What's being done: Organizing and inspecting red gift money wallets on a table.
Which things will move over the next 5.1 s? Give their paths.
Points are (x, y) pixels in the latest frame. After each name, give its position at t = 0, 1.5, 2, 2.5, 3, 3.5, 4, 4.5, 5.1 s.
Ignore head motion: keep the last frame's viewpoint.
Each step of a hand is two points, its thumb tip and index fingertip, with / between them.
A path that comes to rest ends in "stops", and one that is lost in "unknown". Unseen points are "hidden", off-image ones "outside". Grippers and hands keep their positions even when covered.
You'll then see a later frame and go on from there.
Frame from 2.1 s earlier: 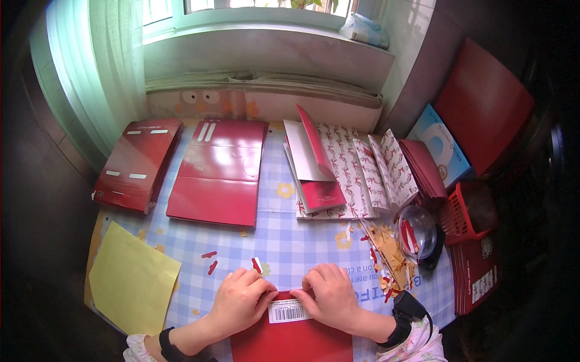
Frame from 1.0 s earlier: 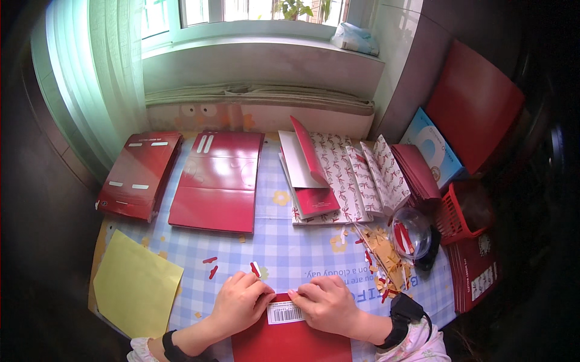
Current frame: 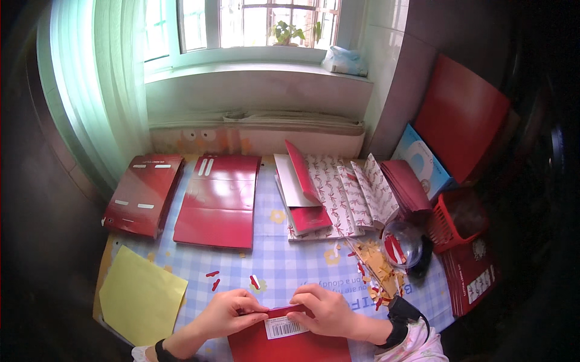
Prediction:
red cardboard money wallet package: (289, 348) (290, 356) (291, 358) (291, 357) (288, 314) (293, 278) (289, 293) (292, 300) (297, 300)
left hand: (266, 320)/(267, 311) (269, 331)/(267, 325) (272, 327)/(270, 321) (269, 323)/(266, 319) (231, 273)/(229, 274) (184, 250)/(204, 238) (184, 241)/(224, 246) (237, 277)/(228, 250) (249, 294)/(243, 274)
right hand: (289, 315)/(292, 302) (297, 327)/(285, 318) (284, 324)/(297, 320) (292, 326)/(296, 316) (326, 279)/(318, 255) (362, 271)/(350, 252) (333, 341)/(314, 336) (318, 344)/(305, 335) unknown

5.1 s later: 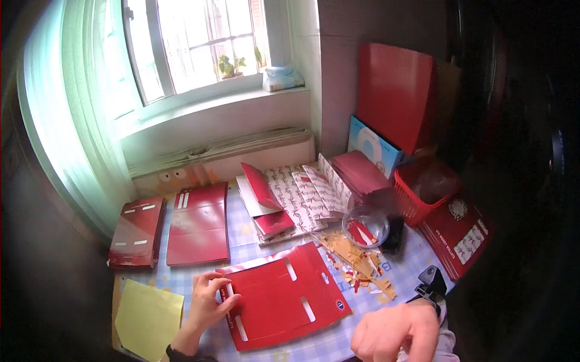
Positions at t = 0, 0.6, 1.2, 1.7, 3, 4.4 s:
left hand: (238, 299)/(229, 283) (250, 304)/(229, 278) (249, 301)/(228, 275) (248, 300)/(235, 273) (260, 317)/(257, 310) (259, 311)/(258, 305)
right hand: outside outside (290, 307)/(276, 290) (288, 287)/(275, 251) (284, 312)/(279, 297) (280, 302)/(284, 299)

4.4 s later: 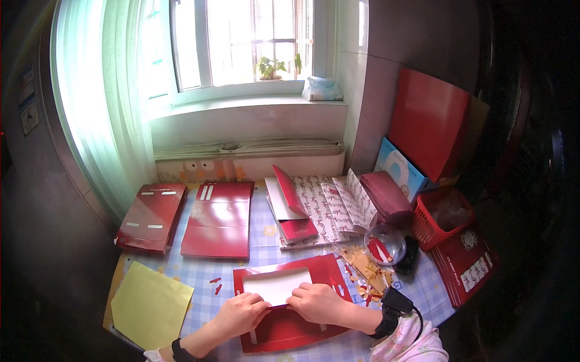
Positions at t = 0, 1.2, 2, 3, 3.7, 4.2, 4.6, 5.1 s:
left hand: (268, 313)/(267, 307) (263, 302)/(266, 290) (261, 305)/(271, 294) (263, 311)/(270, 305) (262, 312)/(280, 305) (262, 306)/(263, 293) (260, 295)/(252, 285) (272, 333)/(261, 308)
right hand: (291, 307)/(295, 304) (289, 298)/(293, 289) (298, 294)/(297, 286) (296, 304)/(292, 300) (294, 307)/(285, 300) (300, 297)/(294, 283) (298, 317)/(296, 316) (305, 295)/(298, 297)

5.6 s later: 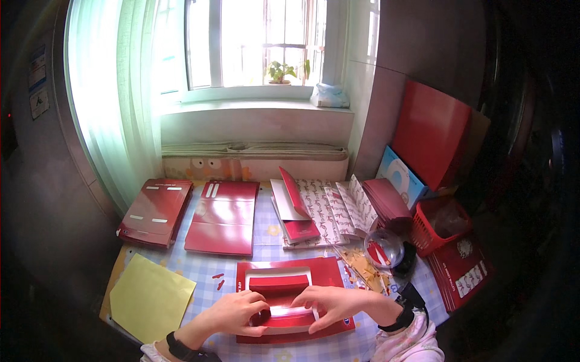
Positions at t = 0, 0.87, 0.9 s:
left hand: (266, 329)/(266, 309) (262, 301)/(249, 287) (262, 300)/(249, 286)
right hand: (309, 328)/(293, 307) (297, 295)/(299, 284) (297, 295)/(299, 283)

